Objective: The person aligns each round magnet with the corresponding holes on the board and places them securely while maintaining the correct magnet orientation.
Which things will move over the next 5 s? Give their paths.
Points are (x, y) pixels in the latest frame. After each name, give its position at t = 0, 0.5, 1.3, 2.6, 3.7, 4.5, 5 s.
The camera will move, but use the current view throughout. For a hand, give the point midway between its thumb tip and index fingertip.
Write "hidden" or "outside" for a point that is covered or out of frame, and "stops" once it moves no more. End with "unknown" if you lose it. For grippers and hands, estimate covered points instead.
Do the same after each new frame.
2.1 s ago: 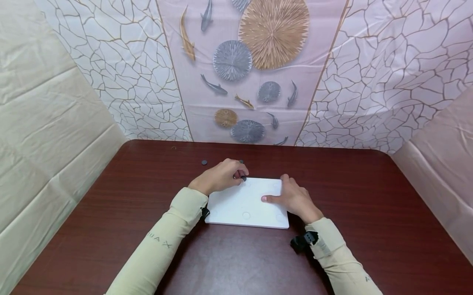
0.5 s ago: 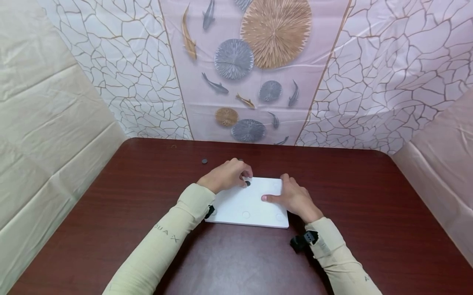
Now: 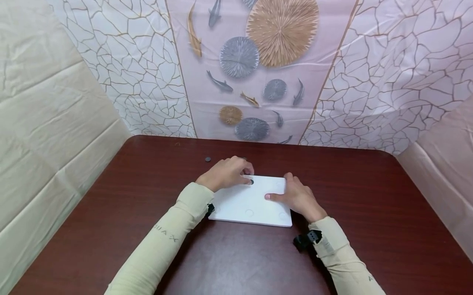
left hand: (256, 180) (251, 175) (230, 176) (201, 190) (193, 195) stops

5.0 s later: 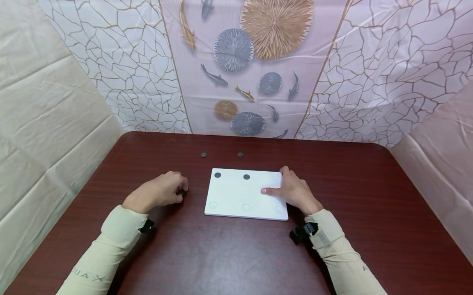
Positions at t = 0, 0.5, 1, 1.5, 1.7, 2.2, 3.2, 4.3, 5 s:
dark round magnet: (181, 193) (183, 189) (189, 184) (192, 181) (193, 181) (197, 179) (208, 175) (222, 171) (232, 169)
left hand: (187, 192) (190, 190) (193, 187) (194, 185) (195, 184) (202, 182) (213, 178) (228, 172) (239, 170)

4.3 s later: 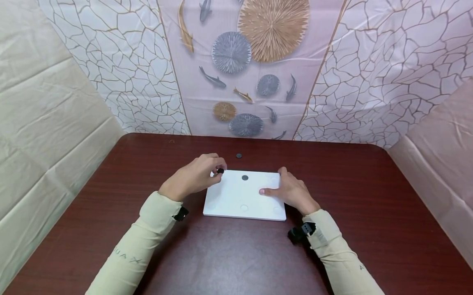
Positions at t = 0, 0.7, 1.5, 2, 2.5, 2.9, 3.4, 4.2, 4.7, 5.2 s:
dark round magnet: (220, 171) (230, 170) (237, 170) (242, 170) (248, 170) (252, 172) (260, 173) (270, 174) (274, 178) (275, 179)
left hand: (227, 173) (237, 171) (244, 172) (249, 171) (255, 171) (259, 172) (267, 174) (276, 173) stops

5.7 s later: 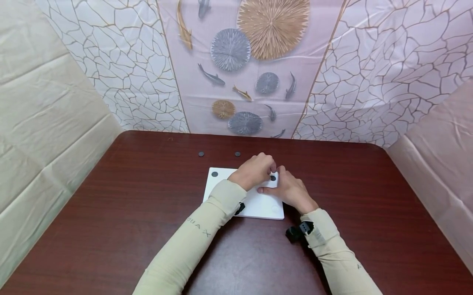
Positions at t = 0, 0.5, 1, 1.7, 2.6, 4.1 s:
left hand: (276, 174) (276, 175) (263, 169) (238, 163) (225, 174) (224, 178)
right hand: (272, 181) (272, 182) (273, 181) (272, 180) (272, 181) (286, 167)

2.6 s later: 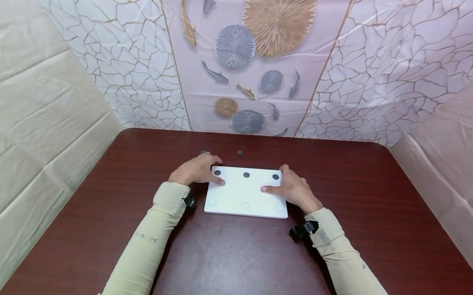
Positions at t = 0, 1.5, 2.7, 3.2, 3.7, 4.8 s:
right hand: (276, 180) (290, 166) (306, 182) (304, 181) (304, 183) (300, 181)

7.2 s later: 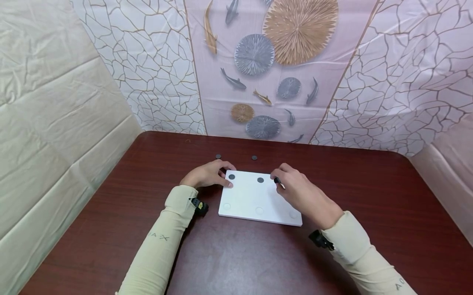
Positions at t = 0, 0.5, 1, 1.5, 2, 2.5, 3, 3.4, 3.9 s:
dark round magnet: (276, 180) (269, 181) (259, 185) (249, 188) (240, 193) (232, 198) (228, 202) stops
right hand: (280, 182) (272, 183) (263, 186) (252, 189) (243, 192) (233, 195) (230, 202) stops

